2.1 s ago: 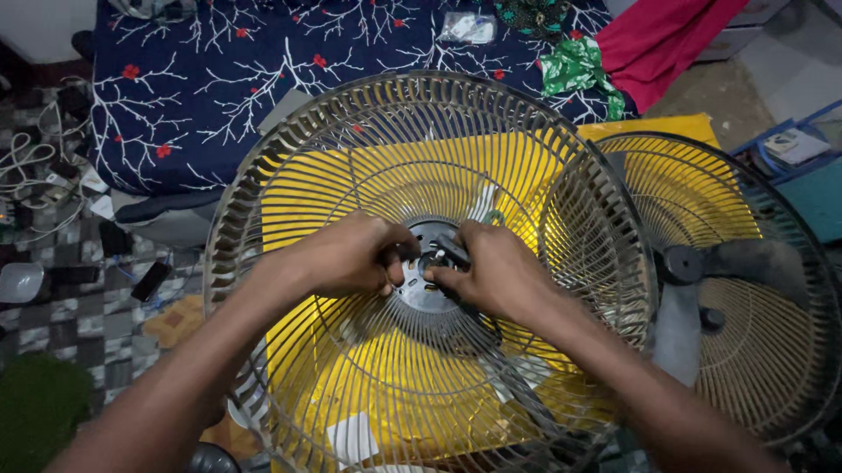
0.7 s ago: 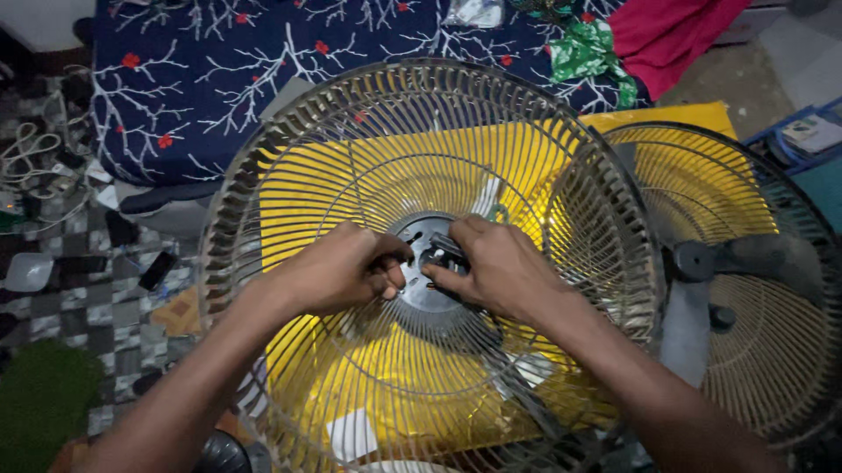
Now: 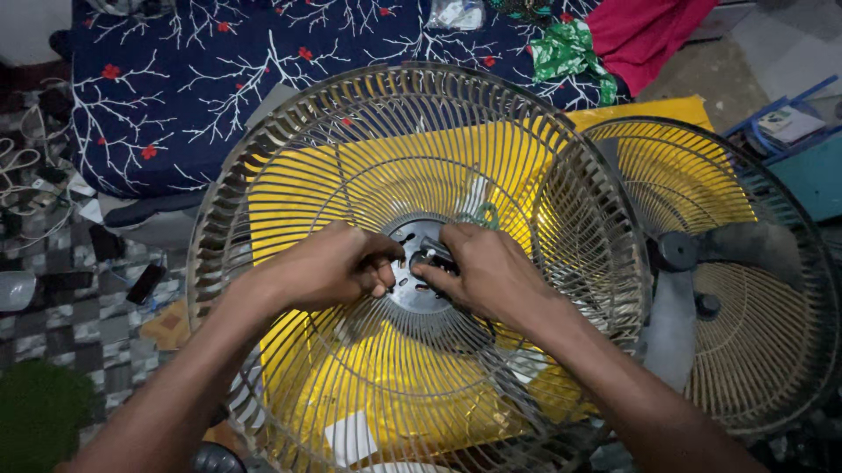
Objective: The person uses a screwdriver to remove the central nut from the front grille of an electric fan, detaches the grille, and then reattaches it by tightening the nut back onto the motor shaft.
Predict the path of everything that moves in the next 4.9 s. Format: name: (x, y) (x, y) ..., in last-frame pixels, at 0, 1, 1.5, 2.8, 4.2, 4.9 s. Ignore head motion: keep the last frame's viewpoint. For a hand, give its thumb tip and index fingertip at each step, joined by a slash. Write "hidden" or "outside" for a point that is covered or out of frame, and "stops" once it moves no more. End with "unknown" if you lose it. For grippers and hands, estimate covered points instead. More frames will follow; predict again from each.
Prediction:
black-handled screwdriver: (435, 255) (435, 253) (436, 255) (504, 221) (430, 257) hidden
left hand: (363, 277)/(398, 260) (380, 281)/(406, 260) (389, 281)/(399, 242) (371, 324)/(388, 287) (370, 435)/(393, 352) (242, 334)/(256, 295)
right hand: (418, 273)/(448, 254) (420, 274)/(448, 253) (420, 275)/(448, 252) (485, 237)/(502, 217) (396, 277)/(416, 255) (393, 305)/(388, 270)

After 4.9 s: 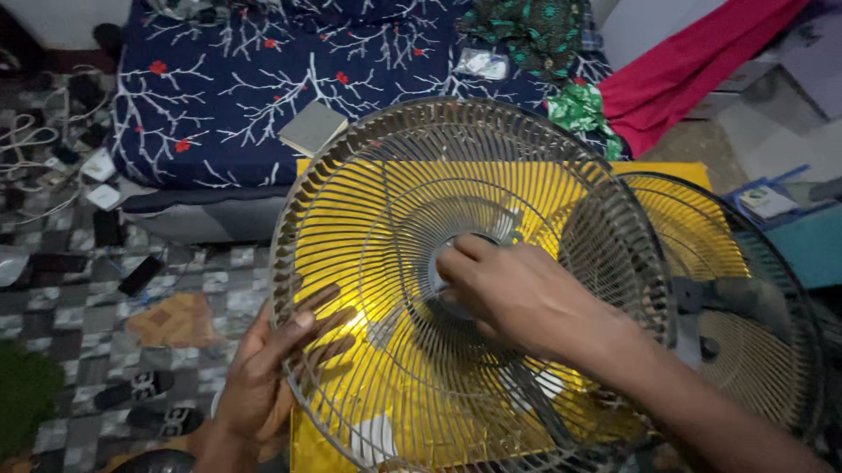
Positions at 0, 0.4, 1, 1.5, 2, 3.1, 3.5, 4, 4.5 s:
black-handled screwdriver: hidden hidden hidden hidden hidden hidden (460, 261) (485, 271) (465, 268)
round fan grille with grey slotted hub: (470, 276) (468, 281) (459, 287) (458, 290) (450, 289) (462, 292) (472, 293) (487, 294) (477, 294)
left hand: (301, 317)/(309, 286) (308, 329)/(316, 285) (303, 314)/(268, 255) (288, 312)/(284, 249) (307, 301)/(302, 243) (427, 286)/(449, 261) (434, 288)/(454, 259) (456, 294)/(475, 259) (457, 299)/(473, 259)
right hand: (455, 303)/(456, 270) (449, 296)/(467, 270) (439, 294)/(452, 267) (441, 283)/(460, 257) (430, 285)/(452, 257) (397, 265)/(442, 233) (435, 292)/(464, 253) (475, 283)/(478, 262) (451, 289)/(478, 259)

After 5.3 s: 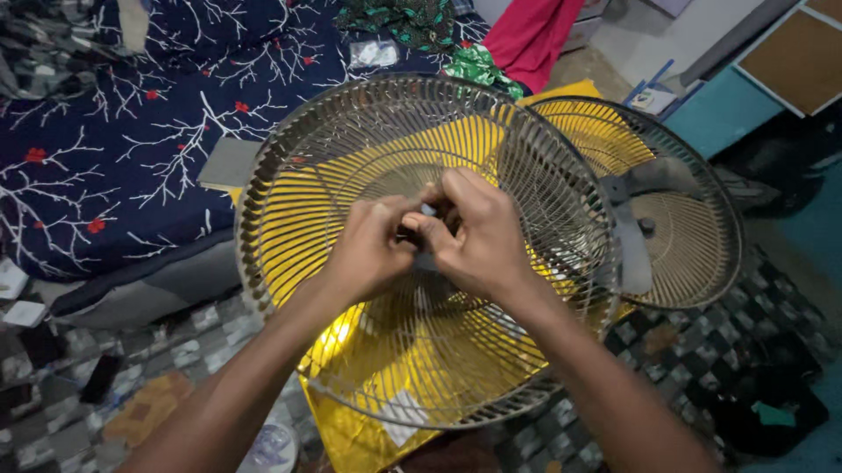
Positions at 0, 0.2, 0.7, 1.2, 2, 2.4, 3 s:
black-handled screwdriver: (428, 212) (436, 226) (140, 179) (216, 323) outside outside outside
round fan grille with grey slotted hub: (429, 243) (426, 245) (426, 239) (448, 238) (448, 388) hidden hidden
left hand: (409, 241)/(429, 209) (415, 250)/(439, 222) (173, 190)/(172, 182) (236, 301)/(235, 298) outside outside unknown
right hand: (409, 218)/(434, 202) (415, 244)/(441, 224) (623, 274)/(624, 263) (579, 264)/(575, 244) outside outside outside

